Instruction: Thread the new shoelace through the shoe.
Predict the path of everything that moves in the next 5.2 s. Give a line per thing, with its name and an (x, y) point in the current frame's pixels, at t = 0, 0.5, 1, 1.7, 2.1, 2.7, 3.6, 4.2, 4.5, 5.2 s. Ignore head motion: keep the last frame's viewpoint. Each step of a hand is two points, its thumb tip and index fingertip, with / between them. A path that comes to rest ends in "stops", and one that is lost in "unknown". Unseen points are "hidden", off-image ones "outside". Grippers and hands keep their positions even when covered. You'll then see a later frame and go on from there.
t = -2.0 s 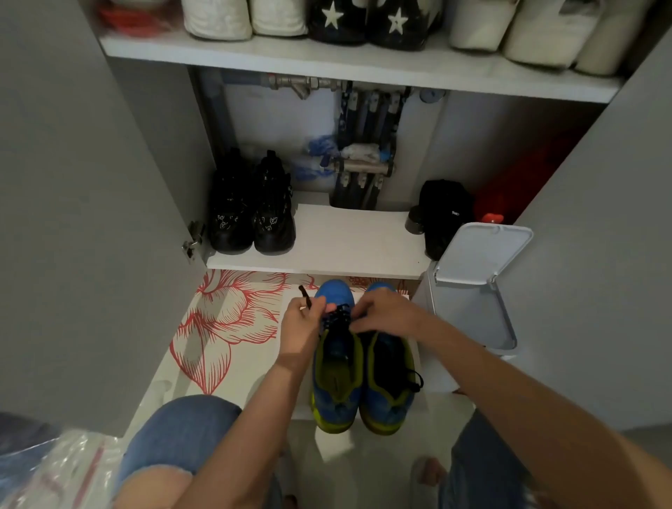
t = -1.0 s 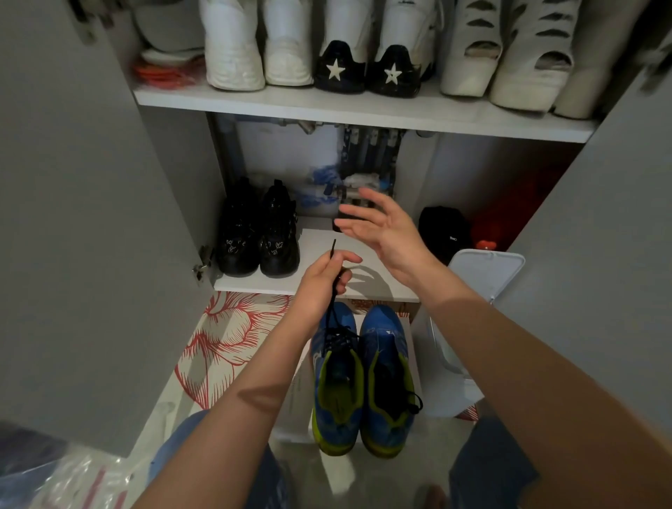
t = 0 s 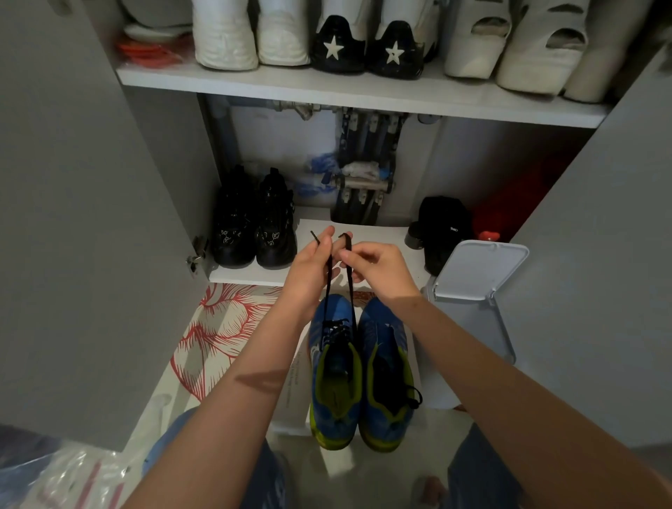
black shoelace: (338, 296) (340, 296) (337, 293) (332, 331) (340, 331) (334, 332) (338, 331) (336, 332) stops
left hand: (331, 237)/(336, 226) (341, 234)/(339, 217) (340, 235)/(350, 223) (311, 321)/(311, 328) (330, 339)/(329, 336) (323, 335)/(319, 336) (326, 330)/(326, 331) (324, 329)/(324, 332) (323, 331)/(326, 328) (315, 331)/(312, 326)
right hand: (340, 253)/(333, 255) (343, 249)/(340, 244) (338, 243)/(338, 238) (353, 293)/(355, 290) (351, 316)/(353, 312) (345, 330)/(343, 325) (349, 328)/(352, 331) (343, 331)/(346, 332) (349, 321)/(348, 324) (341, 327)/(341, 327)

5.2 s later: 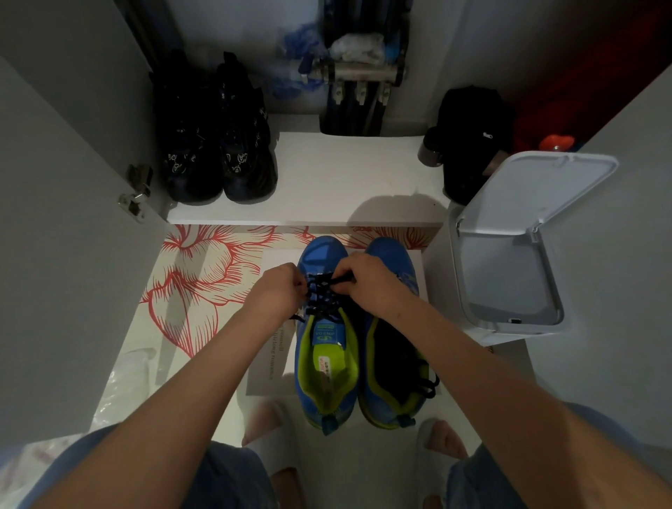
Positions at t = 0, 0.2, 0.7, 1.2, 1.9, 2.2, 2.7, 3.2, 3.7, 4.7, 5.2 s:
left hand: (300, 289)/(297, 281) (302, 288)/(297, 284) (302, 287)/(294, 285) (301, 286)/(299, 284) (306, 288)/(308, 284) (305, 284)/(305, 282) (306, 292)/(309, 282) (305, 295)/(297, 296) (302, 294)/(308, 294) (303, 278)/(303, 275) (307, 281)/(309, 273)
right hand: (334, 283)/(333, 282) (341, 275)/(344, 286) (343, 286)/(340, 280) (344, 270)/(343, 268) (336, 283)/(336, 280) (333, 283)/(335, 282) (335, 278)/(335, 275) (344, 298)/(340, 287) (338, 277)/(340, 275) (352, 272)/(347, 263) (339, 273)/(341, 272)

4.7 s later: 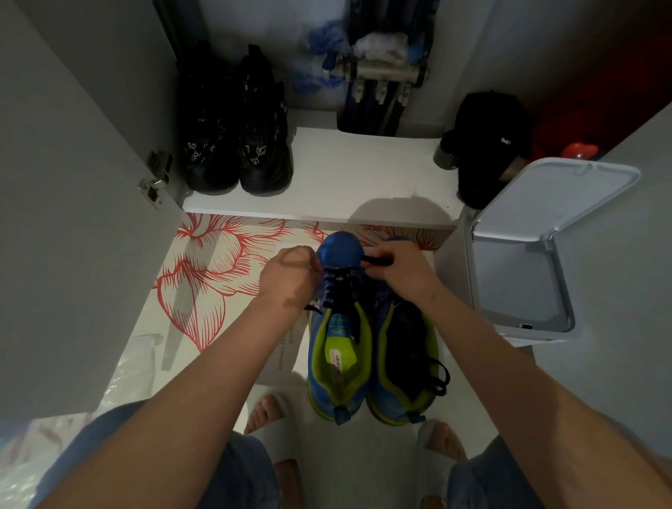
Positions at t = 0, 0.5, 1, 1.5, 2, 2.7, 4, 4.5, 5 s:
left hand: (317, 272)/(317, 269) (321, 275)/(323, 268) (322, 273)/(324, 268) (317, 276)/(316, 272) (318, 284)/(325, 279) (320, 293)/(325, 288) (316, 289)/(324, 292) (319, 282)/(326, 288) (316, 293)/(309, 297)
right hand: (366, 269)/(361, 260) (353, 269)/(354, 268) (358, 278)/(356, 268) (365, 270)/(364, 263) (351, 279)/(350, 275) (356, 292)/(351, 280) (355, 289)/(355, 284) (351, 287)/(348, 279) (365, 293)/(365, 288)

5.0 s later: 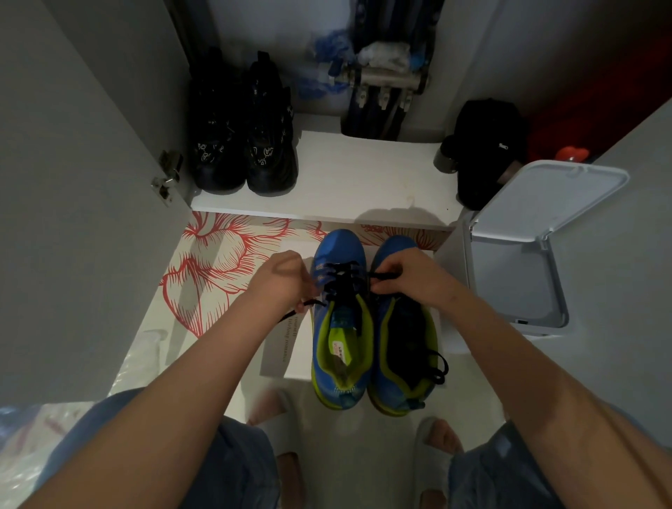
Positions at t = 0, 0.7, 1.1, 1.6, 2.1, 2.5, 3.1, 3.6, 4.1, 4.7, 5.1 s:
blue and lime sneaker: (341, 319) (341, 319) (341, 319) (341, 319) (341, 319) (341, 319) (340, 320) (341, 320) (342, 321) (334, 332) (329, 339)
black shoelace: (343, 280) (345, 280) (344, 281) (343, 281) (344, 282) (342, 282) (346, 286) (345, 282) (351, 280) (345, 298) (370, 309)
left hand: (321, 287)/(314, 291) (325, 296)/(331, 294) (326, 292)/(326, 288) (315, 300)/(317, 307) (322, 292)/(318, 295) (324, 289)/(320, 294) (322, 304)/(310, 311) (321, 274)/(311, 295) (338, 275)/(329, 247) (325, 321)/(321, 284) (341, 310)/(351, 267)
right hand: (368, 288)/(368, 283) (358, 292)/(355, 288) (358, 291)/(356, 285) (365, 290)/(356, 281) (360, 296)/(359, 291) (351, 283)/(352, 282) (350, 318)/(357, 286) (350, 296)/(359, 284) (348, 245)/(346, 224) (349, 323)/(374, 324) (417, 298)/(429, 304)

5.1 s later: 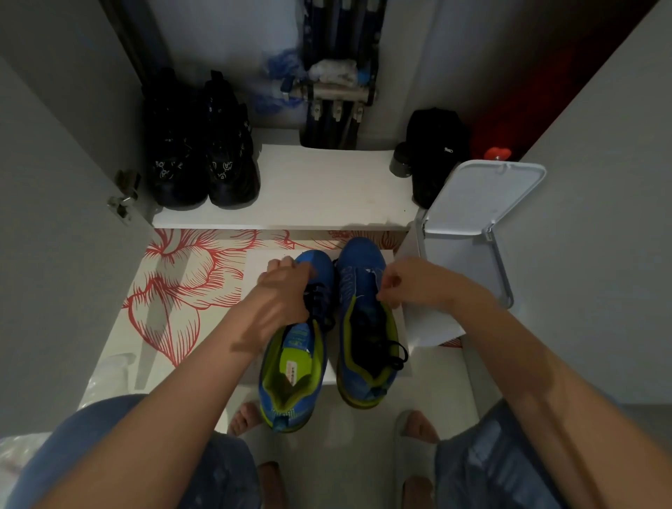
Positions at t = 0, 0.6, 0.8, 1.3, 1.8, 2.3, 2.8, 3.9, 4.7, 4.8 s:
black shoelace: (380, 349) (381, 328) (398, 272) (426, 262) (405, 211) (391, 250) (407, 216) (394, 258) (395, 269) (394, 270)
left hand: (304, 311)/(312, 270) (356, 267)/(366, 275) (389, 244)/(400, 256) (412, 276)/(412, 272) (379, 213)/(384, 223) (354, 221)/(373, 215) (406, 272)/(410, 280) (358, 247)/(361, 243) (371, 242)/(373, 259) (373, 234)/(377, 251)
right hand: (375, 293)/(387, 298) (373, 276)/(374, 276) (405, 222)/(400, 228) (419, 214)/(423, 221) (420, 218)/(427, 222) (396, 268)/(401, 274) (413, 191)/(416, 192) (404, 232)/(399, 236) (387, 243)/(384, 244) (382, 247)/(380, 249)

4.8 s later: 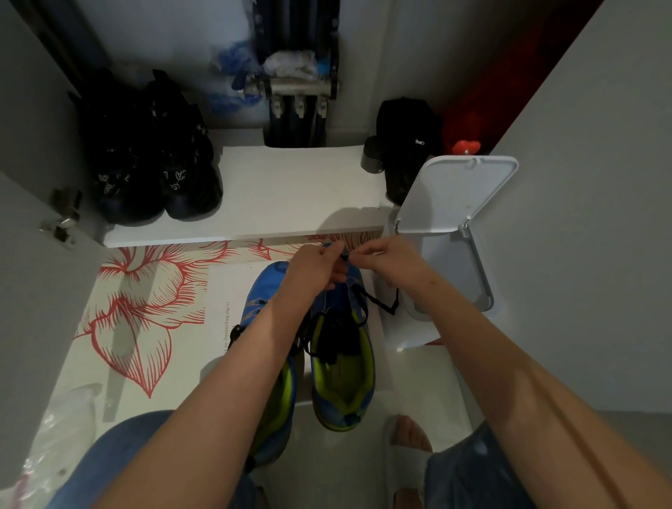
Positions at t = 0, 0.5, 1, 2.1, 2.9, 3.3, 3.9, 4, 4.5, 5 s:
black shoelace: (361, 283) (367, 291) (370, 298) (346, 287) (328, 292) stops
left hand: (340, 242)/(346, 259) (339, 258)/(335, 260) (331, 290)/(341, 277) (327, 282)/(331, 270) (319, 284)/(316, 290) (316, 281)/(318, 283) (320, 281)/(322, 283) (322, 280)/(323, 284) (322, 283)/(325, 293) (313, 273)/(316, 283)
right hand: (351, 255)/(349, 257) (348, 267)/(345, 263) (361, 272)/(360, 279) (342, 287)/(350, 282) (334, 273)/(329, 270) (329, 287)/(331, 276) (338, 277)/(334, 257) (340, 275)/(337, 257) (338, 275)/(335, 257) (335, 281)/(337, 281)

